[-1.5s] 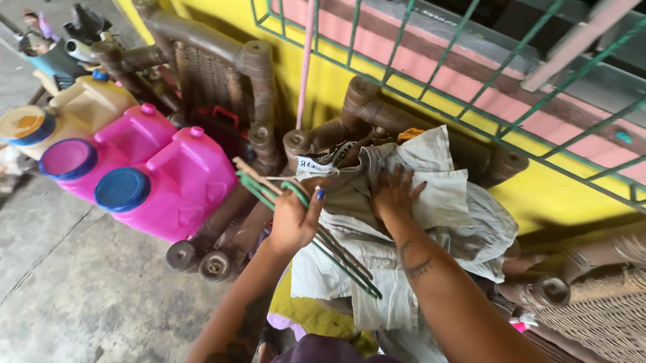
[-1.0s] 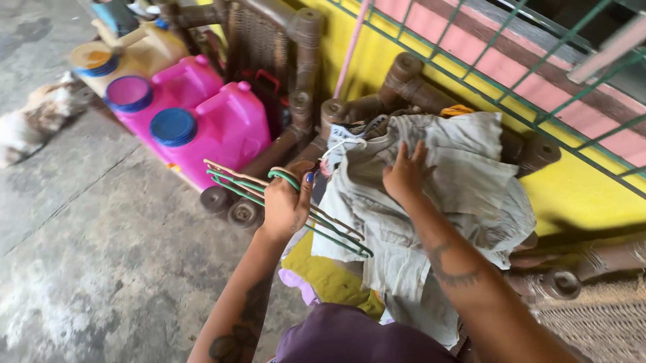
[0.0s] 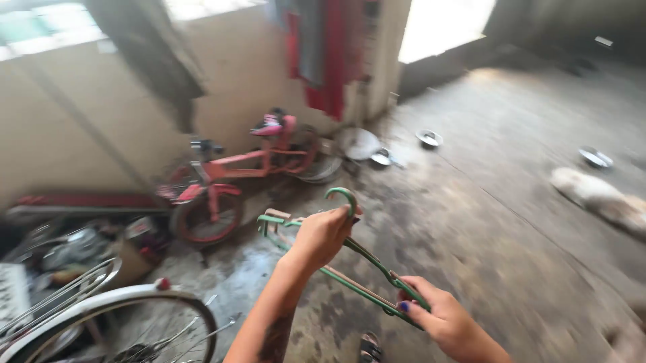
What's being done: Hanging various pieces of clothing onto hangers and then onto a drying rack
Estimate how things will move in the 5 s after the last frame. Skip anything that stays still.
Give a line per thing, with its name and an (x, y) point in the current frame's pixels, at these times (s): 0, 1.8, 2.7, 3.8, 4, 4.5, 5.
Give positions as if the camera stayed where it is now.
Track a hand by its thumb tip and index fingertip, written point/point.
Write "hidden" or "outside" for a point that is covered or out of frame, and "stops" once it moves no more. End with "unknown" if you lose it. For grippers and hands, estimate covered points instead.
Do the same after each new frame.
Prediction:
bunch of green and tan hangers: (341, 257) outside outside outside outside hidden hidden
olive-brown shorts: (151, 55) (151, 55) (151, 55) (183, 62) (217, 98) (215, 133) (212, 134)
maroon plastic hanger: hidden outside outside (159, 9) (193, 50) (196, 84) (230, 45)
left hand: (351, 221)/(358, 215) outside (106, 15)/outside (91, 32)/(47, 15) (107, 58)/(83, 22) (163, 83)/(171, 79) (156, 94)/(163, 102)
right hand: (405, 304)/(395, 287) (292, 1)/(300, 2) outside (170, 12)/(177, 5) (223, 46)/(228, 42) (209, 83)/(208, 85) (246, 22)/(255, 36)

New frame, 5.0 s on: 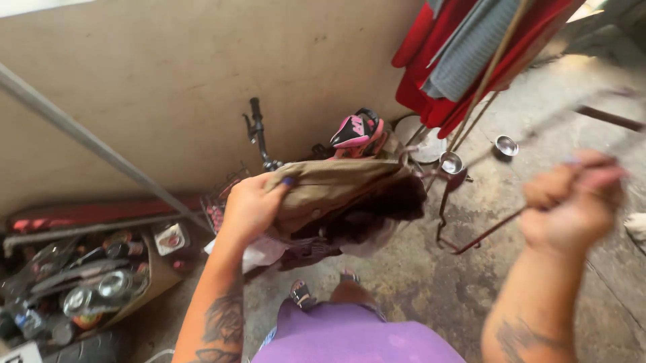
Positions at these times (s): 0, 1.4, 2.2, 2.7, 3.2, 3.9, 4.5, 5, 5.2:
olive-brown shorts: (333, 207) outside outside hidden hidden hidden hidden hidden hidden
maroon plastic hanger: (525, 182) outside outside hidden hidden hidden outside outside outside
left hand: (288, 181)/(291, 184) outside outside unknown
right hand: (623, 171)/(578, 166) outside outside unknown

